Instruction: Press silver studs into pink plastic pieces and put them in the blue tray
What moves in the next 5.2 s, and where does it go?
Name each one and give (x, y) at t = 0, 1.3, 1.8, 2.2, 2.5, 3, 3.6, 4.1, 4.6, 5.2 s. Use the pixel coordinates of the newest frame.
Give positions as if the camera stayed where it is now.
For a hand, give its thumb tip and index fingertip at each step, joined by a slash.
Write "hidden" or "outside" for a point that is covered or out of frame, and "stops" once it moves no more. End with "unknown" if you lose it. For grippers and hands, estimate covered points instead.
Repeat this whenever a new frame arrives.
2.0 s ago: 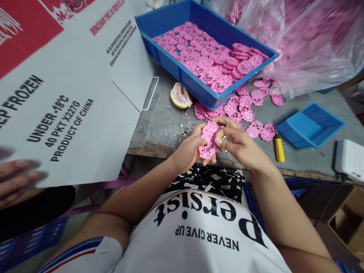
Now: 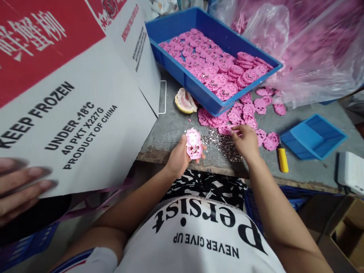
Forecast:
pink plastic piece: (194, 143) (200, 145) (198, 148) (189, 145) (188, 145) (202, 148) (208, 149) (211, 150) (211, 150) (217, 149)
left hand: (189, 133)/(199, 139) (203, 142)/(203, 141) (205, 147)/(203, 138) (196, 144)/(194, 136) (196, 144)/(195, 136) (211, 148)/(210, 143) (219, 151)/(217, 144) (223, 152)/(220, 146) (224, 154)/(220, 144) (227, 161)/(220, 140)
right hand: (231, 132)/(230, 131) (252, 152)/(251, 152) (249, 153)/(248, 154) (220, 144)/(219, 141) (221, 142)/(218, 143) (225, 143)/(225, 140) (232, 147)/(230, 147) (232, 148)/(230, 145) (234, 149)/(233, 151) (235, 152)/(235, 156)

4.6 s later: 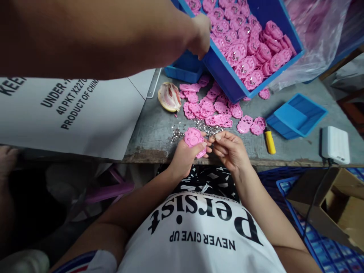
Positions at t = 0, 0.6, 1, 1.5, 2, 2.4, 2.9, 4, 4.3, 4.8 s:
pink plastic piece: (196, 142) (199, 140) (203, 143) (203, 144) (200, 140) (199, 139) (198, 113) (204, 43) hidden hidden
left hand: (209, 144)/(205, 135) (209, 150)/(202, 130) (214, 154)/(208, 133) (213, 157)/(211, 134) (207, 148)/(203, 125) (205, 143)/(201, 127) (205, 116)/(198, 102) (201, 54)/(205, 43) (207, 29)/(212, 15) (216, 97)/(214, 79)
right hand: (216, 137)/(217, 140) (216, 140)/(219, 144) (213, 142)/(214, 146) (211, 144)/(213, 148) (210, 143)/(212, 142) (219, 142)/(221, 142) (243, 139)/(243, 140) (240, 149)/(238, 147) (244, 141)/(243, 138) (239, 110)/(244, 110)

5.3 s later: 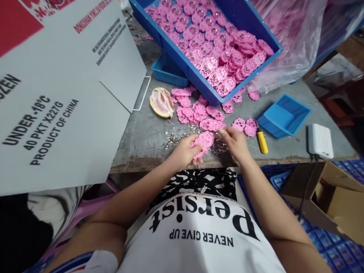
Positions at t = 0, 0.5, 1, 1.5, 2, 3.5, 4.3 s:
pink plastic piece: (202, 144) (191, 148) (196, 145) (197, 142) (193, 136) (198, 143) (199, 144)
left hand: (207, 146)/(206, 141) (195, 149)/(196, 144) (201, 146)/(201, 142) (205, 145)/(201, 139) (203, 145)/(196, 136) (197, 139)/(202, 133) (200, 140)/(203, 134)
right hand: (215, 134)/(213, 137) (212, 139)/(212, 140) (211, 140)/(209, 139) (210, 142)/(213, 143) (203, 139)/(207, 141) (201, 145)/(205, 150) (199, 147)/(206, 148)

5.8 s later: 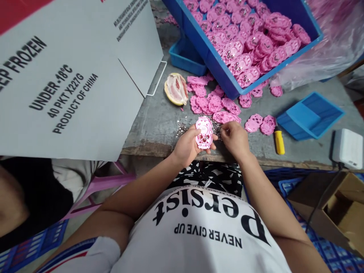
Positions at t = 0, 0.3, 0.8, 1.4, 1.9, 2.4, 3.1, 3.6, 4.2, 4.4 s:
pink plastic piece: (204, 133) (204, 133) (205, 130) (208, 132) (211, 130) (210, 130) (205, 129) (160, 124) (164, 123) (176, 126)
left hand: (204, 129)/(208, 126) (214, 140)/(210, 128) (218, 140)/(209, 129) (216, 131)/(213, 125) (205, 125)/(219, 118) (204, 126)/(220, 117) (211, 132)/(208, 123) (169, 129)/(163, 119) (174, 127)/(165, 120) (185, 131)/(178, 122)
right hand: (223, 130)/(221, 131) (219, 132)/(223, 131) (218, 136)/(221, 137) (219, 135)/(221, 141) (218, 136)/(218, 142) (217, 137)/(219, 143) (216, 135)/(220, 137) (188, 130)/(188, 128) (194, 128)/(196, 131) (195, 126)/(199, 129)

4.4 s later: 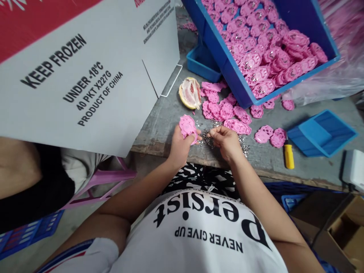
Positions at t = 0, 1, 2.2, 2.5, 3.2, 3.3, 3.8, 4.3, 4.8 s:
pink plastic piece: (189, 129) (208, 139) (219, 143) (221, 145) (223, 150) (223, 150) (225, 145) (220, 142) (220, 144)
left hand: (198, 135)/(191, 125) (222, 145)/(215, 138) (223, 135)/(225, 132) (225, 132)/(226, 128) (229, 136)/(231, 132) (229, 137)/(232, 133) (232, 153)/(229, 141) (229, 148)/(225, 139) (231, 147)/(225, 142)
right hand: (208, 131)/(211, 134) (220, 142)/(216, 146) (228, 142)/(228, 147) (227, 144)/(229, 151) (226, 148)/(231, 156) (226, 148)/(230, 155) (250, 142)/(250, 142) (255, 148)/(253, 146) (253, 144)/(251, 145)

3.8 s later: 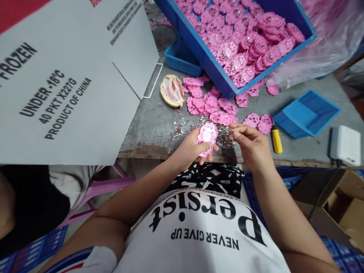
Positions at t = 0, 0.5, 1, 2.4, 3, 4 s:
pink plastic piece: (208, 139) (203, 137) (204, 139) (200, 132) (189, 143) (184, 140)
left hand: (215, 146)/(212, 135) (212, 141)/(208, 133) (213, 140)/(209, 135) (206, 144)/(202, 124) (191, 149)/(194, 134) (186, 144)/(188, 132)
right hand: (233, 132)/(233, 133) (243, 137)/(241, 135) (241, 134)/(239, 135) (226, 132)/(227, 135) (229, 130)/(227, 130) (258, 113)/(259, 110)

